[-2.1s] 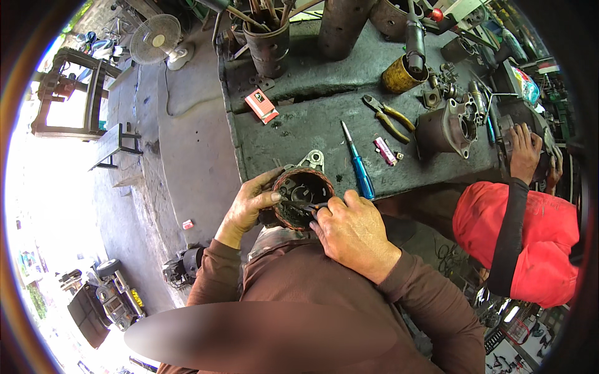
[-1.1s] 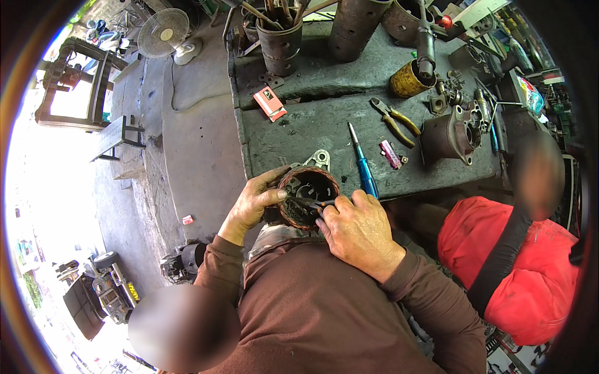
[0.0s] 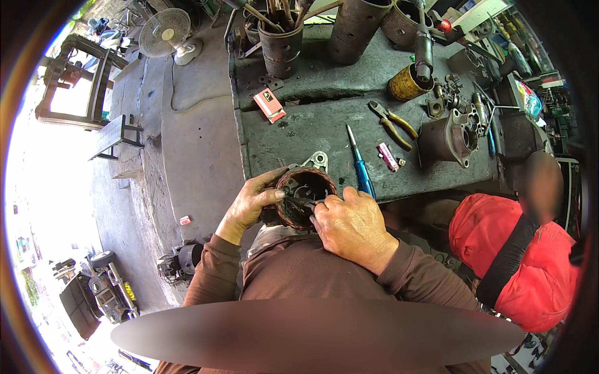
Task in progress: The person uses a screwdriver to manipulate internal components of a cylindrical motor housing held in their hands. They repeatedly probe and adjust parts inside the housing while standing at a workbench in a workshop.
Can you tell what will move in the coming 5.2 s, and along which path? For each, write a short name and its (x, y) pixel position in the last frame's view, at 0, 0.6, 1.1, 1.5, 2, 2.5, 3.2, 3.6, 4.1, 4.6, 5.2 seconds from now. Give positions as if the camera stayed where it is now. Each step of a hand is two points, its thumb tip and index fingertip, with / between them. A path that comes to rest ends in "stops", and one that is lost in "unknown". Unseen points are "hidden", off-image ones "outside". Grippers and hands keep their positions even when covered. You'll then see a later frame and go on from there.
cylindrical motor housing with copper windings: (304, 196) (304, 195) (298, 194) (299, 192) (305, 197) (307, 197) (300, 189) (294, 185) stops
dark-handled needle-nose pliers: (311, 205) (301, 195) (299, 194) (311, 190) (314, 203) (331, 203) (329, 209) (324, 198) (313, 188) (309, 183) (312, 176)
left hand: (281, 193)/(288, 171) (285, 192)/(293, 172) (287, 195)/(294, 172) (284, 196)/(292, 172) (284, 195)/(295, 174) (285, 195)/(292, 173) (287, 175)/(300, 157) (293, 168)/(302, 159) (283, 217)/(258, 174) (297, 219)/(267, 168) (297, 218)/(273, 163)
right hand: (321, 223)/(326, 218) (318, 212)/(320, 208) (317, 211)/(321, 206) (322, 201)/(330, 200) (321, 213)/(331, 212) (342, 222)/(352, 214) (339, 232)/(352, 224) (327, 218)/(340, 213) (314, 208)/(326, 204) (310, 195)/(324, 192) (318, 186)/(328, 181)

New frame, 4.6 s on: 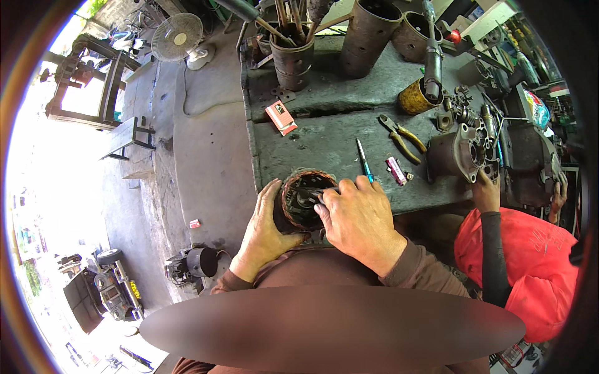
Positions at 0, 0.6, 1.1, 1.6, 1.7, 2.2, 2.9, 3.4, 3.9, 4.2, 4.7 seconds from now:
dark-handled needle-nose pliers: (318, 196) (321, 190) (318, 198) (316, 195) (315, 195) (316, 189) (309, 183) (310, 182) (314, 187) (309, 181) (307, 170)
right hand: (319, 208)/(332, 206) (326, 200)/(337, 195) (317, 215)/(327, 211) (320, 206)/(332, 202) (319, 205)/(330, 202) (321, 203)/(332, 198) (330, 193)/(332, 184) (329, 194)/(332, 185) (330, 200)/(334, 193) (330, 189)/(331, 183) (327, 180)/(329, 174)

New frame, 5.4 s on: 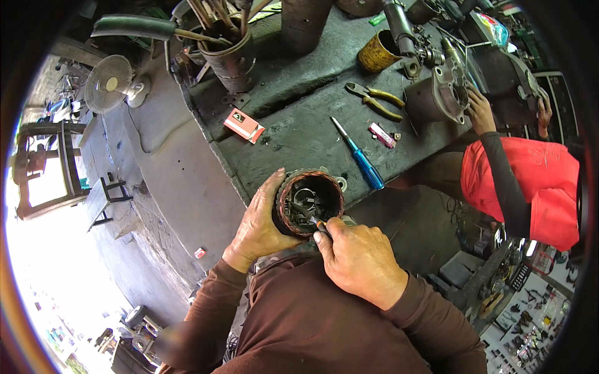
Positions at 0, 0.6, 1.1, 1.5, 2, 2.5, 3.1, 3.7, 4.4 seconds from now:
dark-handled needle-nose pliers: (317, 223) (312, 222) (318, 211) (313, 195) (331, 206) (320, 223) (314, 215) (314, 214) (314, 220)
right hand: (318, 235)/(334, 239) (307, 232)/(324, 239) (321, 220)/(335, 225) (327, 203)/(338, 201) (342, 223)/(351, 218) (323, 240)/(334, 236) (322, 233)/(329, 231) (318, 233)/(330, 229) (313, 232)/(329, 233)

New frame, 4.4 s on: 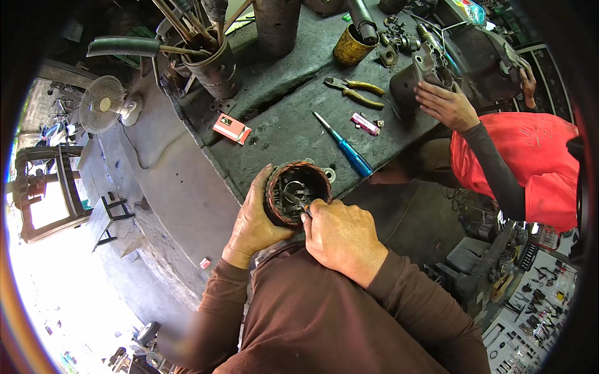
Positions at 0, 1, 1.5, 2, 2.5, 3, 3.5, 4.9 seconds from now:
cylindrical motor housing with copper windings: (298, 194) (296, 191) (286, 194) (285, 194) (289, 189) (294, 189) (300, 191) (300, 189)
dark-handled needle-nose pliers: (305, 208) (347, 187) (288, 148) (290, 147) (296, 143) (341, 164) (314, 193) (315, 199)
left hand: (298, 224)/(269, 166) (307, 228)/(258, 174) (313, 215)/(255, 185) (304, 215)/(253, 180) (306, 214)/(259, 172) (313, 211)/(261, 176) stops
right hand: (305, 219)/(321, 219) (355, 202)/(365, 202) (296, 162)/(290, 161) (299, 167)/(292, 162) (304, 164)/(298, 159) (346, 181)/(344, 165) (324, 212)/(335, 199) (318, 207)/(336, 205)

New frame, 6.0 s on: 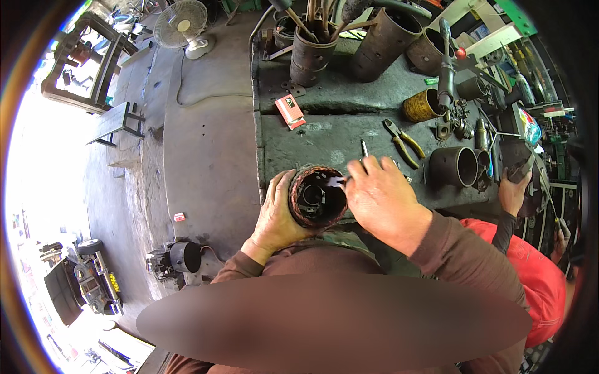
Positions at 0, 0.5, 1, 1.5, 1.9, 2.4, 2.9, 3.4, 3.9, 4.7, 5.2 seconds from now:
cylindrical motor housing with copper windings: (316, 196) (318, 201) (314, 200) (296, 179) (294, 189) (305, 197) (306, 197) (304, 197) (303, 193) (294, 179) (293, 190)
dark-handled needle-nose pliers: (339, 181) (335, 215) (329, 218) (323, 213) (314, 221) (323, 231) (326, 231) (324, 229) (322, 215) (319, 190) (316, 210)
left hand: (321, 224)/(293, 170) (315, 231)/(288, 180) (315, 179)/(315, 177) (284, 191)/(264, 166) (288, 212)/(256, 184) (308, 230)/(259, 194) (310, 229)/(261, 194) (308, 228)/(259, 193) (304, 222)/(262, 185) (283, 192)/(263, 164) (279, 208)/(258, 172)
right hand: (353, 197)/(359, 192) (342, 240)/(351, 234) (334, 243)/(344, 238) (332, 234)/(339, 225) (325, 240)/(335, 224) (330, 248)/(341, 240) (333, 249)/(340, 237) (333, 246)/(340, 231) (337, 235)/(342, 220) (338, 207)/(339, 190) (330, 222)/(335, 210)

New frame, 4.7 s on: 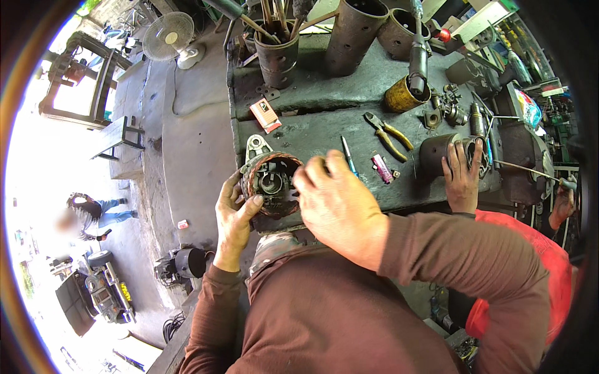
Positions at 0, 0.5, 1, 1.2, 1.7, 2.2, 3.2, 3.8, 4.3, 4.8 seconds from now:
cylindrical motor housing with copper windings: (272, 182) (272, 194) (272, 193) (273, 193) (274, 191) (275, 191) (277, 198) (269, 194) stops
dark-handled needle-nose pliers: (294, 193) (294, 213) (293, 211) (293, 210) (293, 216) (294, 216) (295, 214) (290, 215) (285, 211) (286, 210)
left hand: (259, 196)/(243, 170) (256, 213)/(239, 178) (255, 212)/(240, 176) (256, 210)/(242, 175) (261, 210)/(242, 177) (263, 211)/(242, 180) (272, 227)/(244, 186) (253, 213)/(238, 180) stops
right hand: (313, 209)/(315, 191) (308, 224)/(314, 211) (305, 221)/(310, 209) (305, 220)/(310, 209) (303, 224)/(310, 216) (304, 229)/(314, 225) (298, 233)/(306, 229) (302, 229)/(309, 220) (296, 229)/(302, 214) (295, 226)/(302, 213)

